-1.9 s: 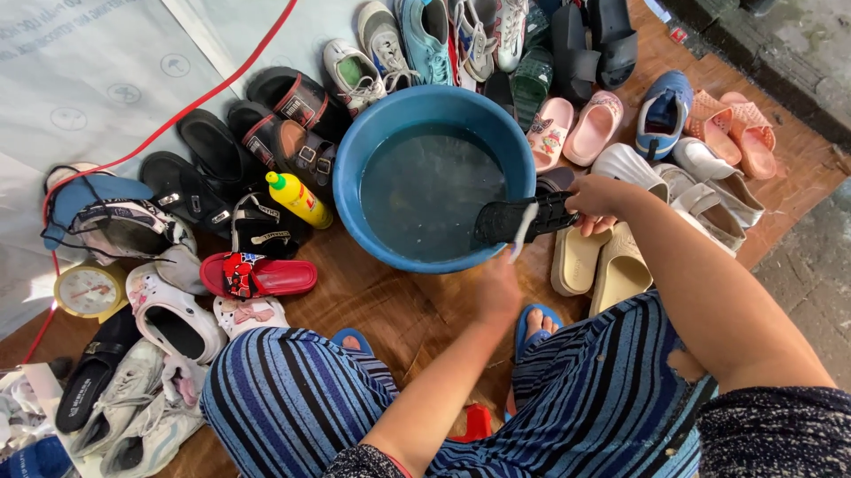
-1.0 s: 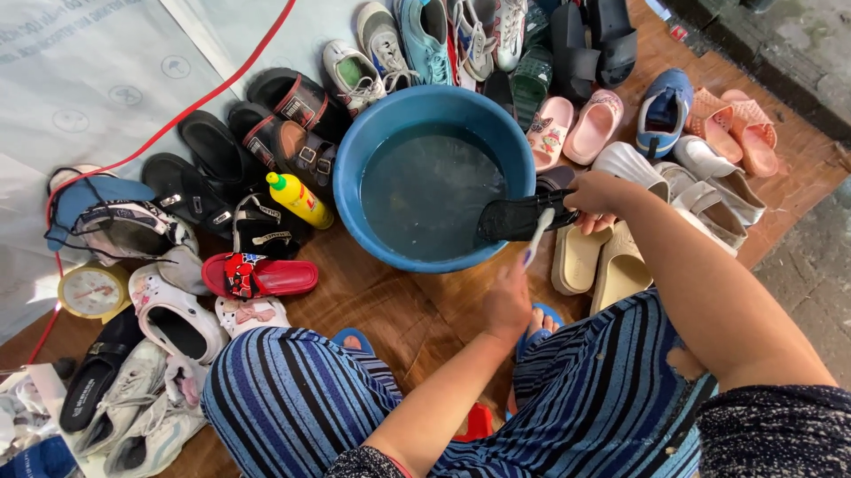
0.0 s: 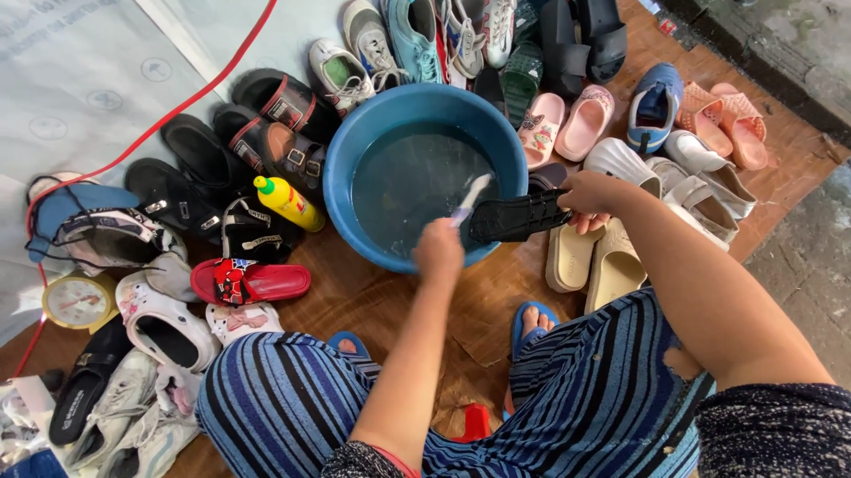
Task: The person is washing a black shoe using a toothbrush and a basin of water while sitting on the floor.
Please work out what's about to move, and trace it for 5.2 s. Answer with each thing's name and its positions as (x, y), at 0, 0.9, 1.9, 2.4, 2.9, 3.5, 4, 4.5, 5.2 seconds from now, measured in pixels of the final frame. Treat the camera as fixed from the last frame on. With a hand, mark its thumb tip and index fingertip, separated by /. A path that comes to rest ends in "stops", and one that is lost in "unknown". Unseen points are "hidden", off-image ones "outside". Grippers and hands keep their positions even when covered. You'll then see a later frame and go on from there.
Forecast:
white and purple toothbrush: (467, 203) (521, 239) (513, 231) (538, 229) (505, 220) (501, 227) (480, 227) (472, 226) (438, 202)
left hand: (451, 230)/(452, 228) (515, 275)/(515, 273) (507, 267)/(509, 264) (522, 263)/(522, 260) (493, 252)/(495, 253) (493, 258)/(493, 262) (475, 256)/(475, 259) (461, 255)/(461, 258) (426, 216)/(426, 219)
right hand: (565, 205)/(570, 193) (568, 206)/(568, 203) (568, 206)/(568, 199) (567, 203)/(568, 190) (566, 206)/(568, 188) (571, 205)/(573, 190) (582, 212)/(577, 203) (582, 212)/(583, 201) (582, 215)/(586, 211)

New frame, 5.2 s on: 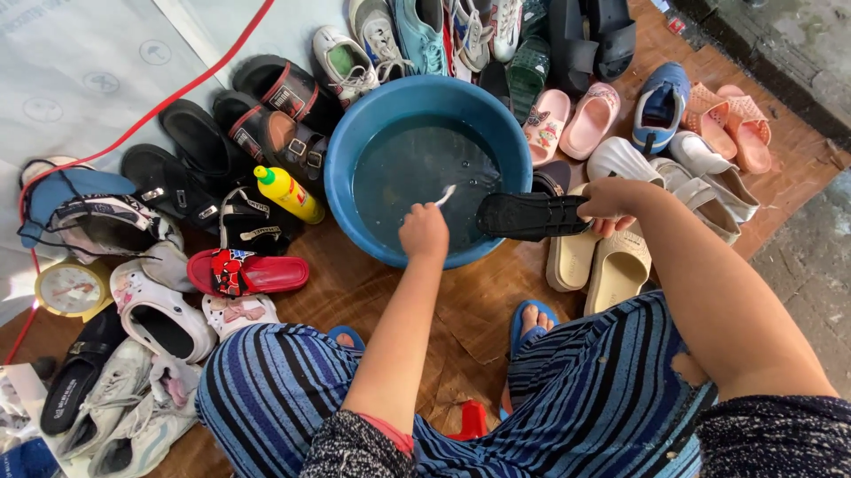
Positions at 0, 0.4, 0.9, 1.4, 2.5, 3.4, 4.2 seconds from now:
white and purple toothbrush: (441, 199) (452, 207) (481, 235) (480, 238) (484, 236) (477, 239) (443, 222)
left hand: (429, 213)/(428, 216) (432, 227)/(435, 231) (476, 267)/(470, 271) (473, 269)/(473, 270) (477, 265)/(473, 271) (469, 266)/(467, 269) (434, 234)/(434, 241)
right hand: (586, 217)/(591, 214) (583, 216)/(587, 214) (581, 211)/(586, 207) (585, 213)/(588, 219) (583, 210)/(567, 204) (587, 208)/(571, 203) (584, 213)/(569, 211)

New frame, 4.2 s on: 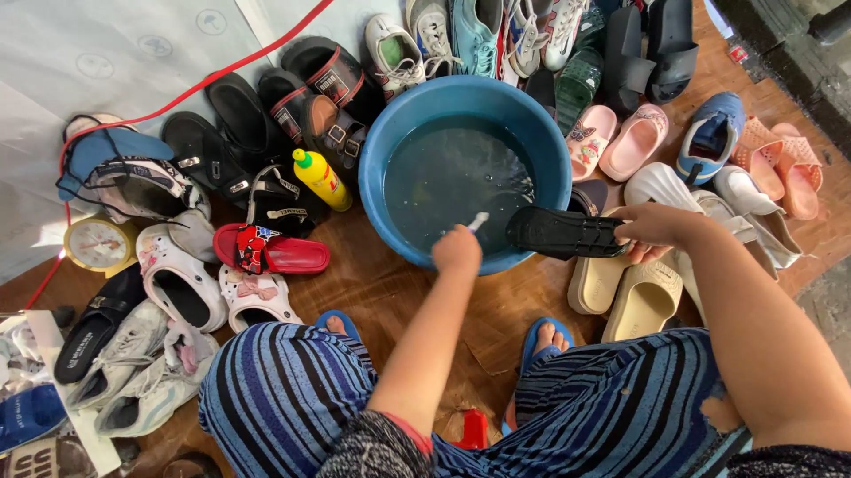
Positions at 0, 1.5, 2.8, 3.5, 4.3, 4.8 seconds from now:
white and purple toothbrush: (475, 224) (504, 239) (528, 248) (504, 251) (504, 229) (480, 232)
left hand: (464, 236)/(463, 243) (489, 265)/(483, 263) (517, 282)/(511, 283) (497, 278)/(495, 283) (486, 253)/(486, 255) (469, 252)/(472, 257)
right hand: (625, 235)/(607, 231) (612, 237)/(609, 217) (613, 236)/(612, 213) (626, 230)/(607, 228) (613, 229)/(616, 232) (613, 226)/(596, 217)

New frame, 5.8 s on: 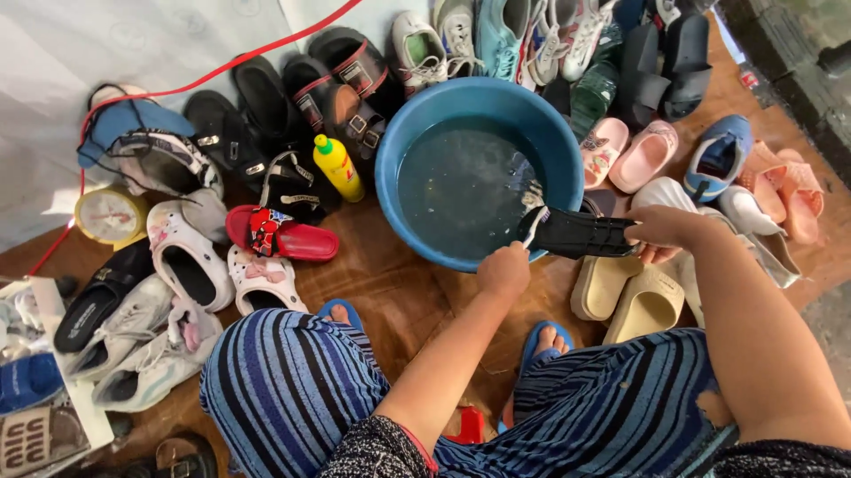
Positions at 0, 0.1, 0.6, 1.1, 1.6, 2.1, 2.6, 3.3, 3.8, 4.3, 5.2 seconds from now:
white and purple toothbrush: (533, 228) (530, 222) (535, 223) (520, 226) (504, 234) (520, 227) (504, 237) (522, 255) (520, 259) (532, 261) (495, 230)
left hand: (524, 252)/(518, 261) (518, 248)/(512, 254) (528, 245)/(519, 252) (512, 245)/(504, 254) (495, 252)/(490, 258) (507, 247)/(501, 255) (494, 256)/(492, 264) (522, 290)/(515, 290) (527, 287)/(520, 293) (538, 294)/(528, 289) (470, 242)/(476, 247)
right hand: (636, 237)/(629, 242) (637, 237)/(620, 240) (623, 244)/(625, 228) (622, 243)/(625, 223) (625, 245)/(623, 224) (627, 243)/(625, 225) (624, 242)/(626, 226) (639, 238)/(625, 241) (639, 239)/(624, 240) (641, 238)/(626, 242) (624, 239)/(624, 222)

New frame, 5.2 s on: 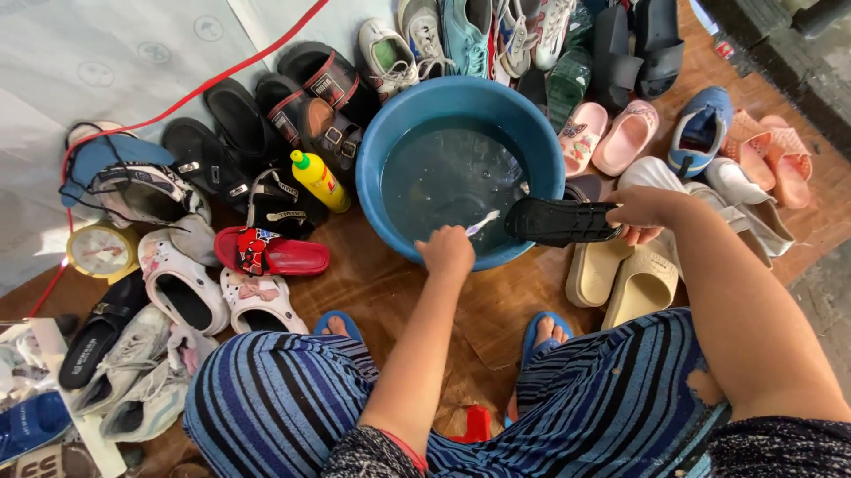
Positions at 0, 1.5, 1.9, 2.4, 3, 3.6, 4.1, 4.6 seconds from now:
white and purple toothbrush: (480, 224) (518, 252) (523, 244) (509, 237) (513, 232) (532, 224) (490, 221) (481, 222)
left hand: (456, 240)/(464, 244) (521, 280)/(527, 285) (521, 275)/(532, 277) (501, 262)/(502, 269) (499, 258)/(494, 267) (513, 248)/(510, 255) (472, 236)/(474, 244) (458, 238)/(460, 241)
right hand: (609, 222)/(610, 204) (612, 220)/(612, 203) (621, 218)/(615, 225) (620, 221)/(610, 225) (610, 224)/(611, 208) stops

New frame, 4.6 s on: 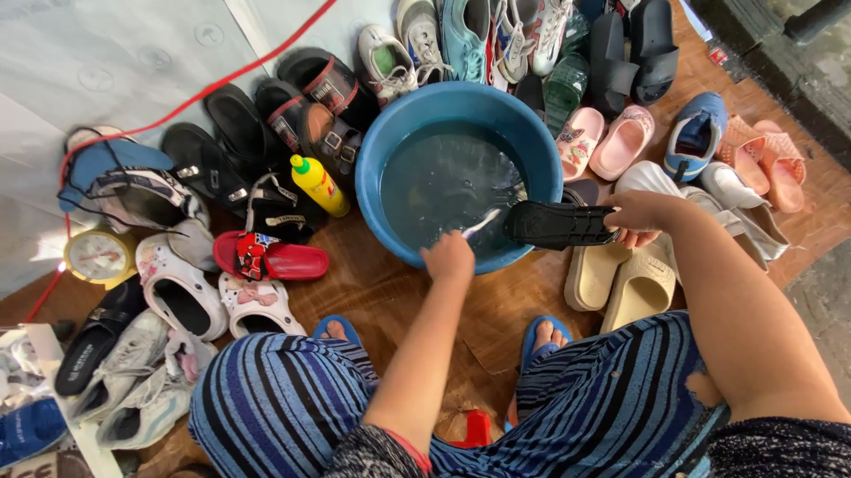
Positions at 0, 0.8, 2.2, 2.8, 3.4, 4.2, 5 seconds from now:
black shoe: (562, 224) (557, 224) (545, 210) (545, 212) (553, 222) (562, 228) (560, 213)
white and purple toothbrush: (479, 226) (562, 244) (549, 223) (529, 226) (512, 215) (527, 248) (518, 253)
left hand: (457, 241)/(459, 244) (544, 274)/(548, 286) (540, 262)/(544, 265) (520, 258)/(522, 264) (515, 247)/(504, 236) (521, 279)/(528, 287) (521, 280)/(528, 292)
right hand: (607, 225)/(608, 208) (605, 228)/(600, 212) (602, 210)/(592, 191) (606, 216)/(590, 194) (602, 219)/(577, 204) (602, 221)/(587, 216) (586, 242)/(589, 205)

